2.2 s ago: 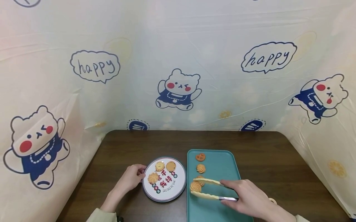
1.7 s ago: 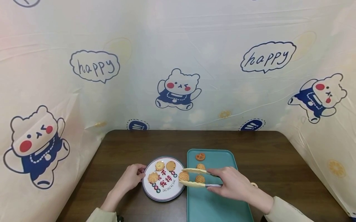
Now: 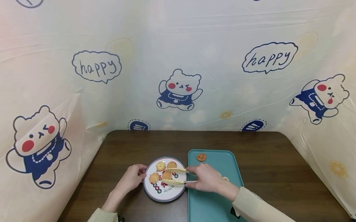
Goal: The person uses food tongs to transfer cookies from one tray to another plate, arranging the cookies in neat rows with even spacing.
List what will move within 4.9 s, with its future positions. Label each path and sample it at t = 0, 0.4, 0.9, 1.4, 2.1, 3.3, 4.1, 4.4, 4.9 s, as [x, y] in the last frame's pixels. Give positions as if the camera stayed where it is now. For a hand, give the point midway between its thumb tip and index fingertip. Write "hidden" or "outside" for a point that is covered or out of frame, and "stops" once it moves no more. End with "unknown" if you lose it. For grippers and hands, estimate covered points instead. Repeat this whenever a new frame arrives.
yellow-tipped metal food tongs: [191, 176] [191, 177] [192, 177] [194, 175] [211, 172] [233, 187] stops
right hand: [181, 178] [181, 178] [181, 178] [184, 176] [198, 172] [220, 187] stops

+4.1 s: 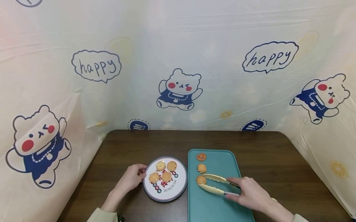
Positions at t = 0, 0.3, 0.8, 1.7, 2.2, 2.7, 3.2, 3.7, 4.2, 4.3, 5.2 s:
yellow-tipped metal food tongs: [232, 188] [232, 188] [232, 188] [232, 186] [225, 181] [216, 176] [211, 174] [207, 174] stops
golden swirl butter cookie: [201, 180] [201, 180] [201, 180] [200, 178] [193, 175] [185, 172] [182, 173] [180, 174] stops
right hand: [220, 188] [220, 188] [220, 188] [219, 186] [212, 181] [204, 176] [198, 176] stops

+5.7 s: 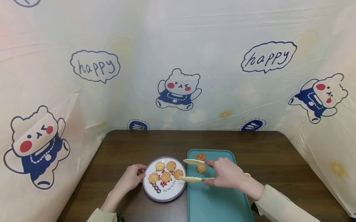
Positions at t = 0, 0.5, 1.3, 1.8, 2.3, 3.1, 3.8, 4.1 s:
yellow-tipped metal food tongs: [210, 172] [219, 169] [228, 173] [228, 174] [228, 174] [227, 173] [217, 177] [210, 180]
golden swirl butter cookie: [201, 168] [201, 168] [201, 168] [202, 168] [201, 167] [200, 166] [186, 173] [178, 177]
right hand: [199, 173] [208, 169] [218, 173] [218, 174] [218, 174] [216, 173] [204, 178] [196, 181]

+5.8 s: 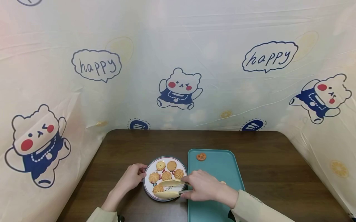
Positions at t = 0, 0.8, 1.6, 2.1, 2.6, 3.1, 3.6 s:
yellow-tipped metal food tongs: [187, 187] [191, 181] [220, 160] [224, 162] stops
right hand: [175, 190] [179, 183] [208, 159] [214, 161] stops

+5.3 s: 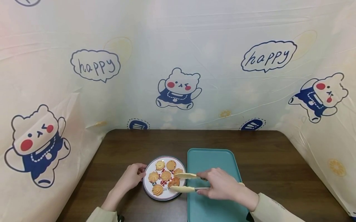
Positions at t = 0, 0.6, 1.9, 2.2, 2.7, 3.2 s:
yellow-tipped metal food tongs: [204, 183] [201, 185] [202, 181] [213, 170] [239, 162] [258, 172]
right hand: [191, 185] [188, 187] [190, 183] [201, 169] [230, 157] [249, 161]

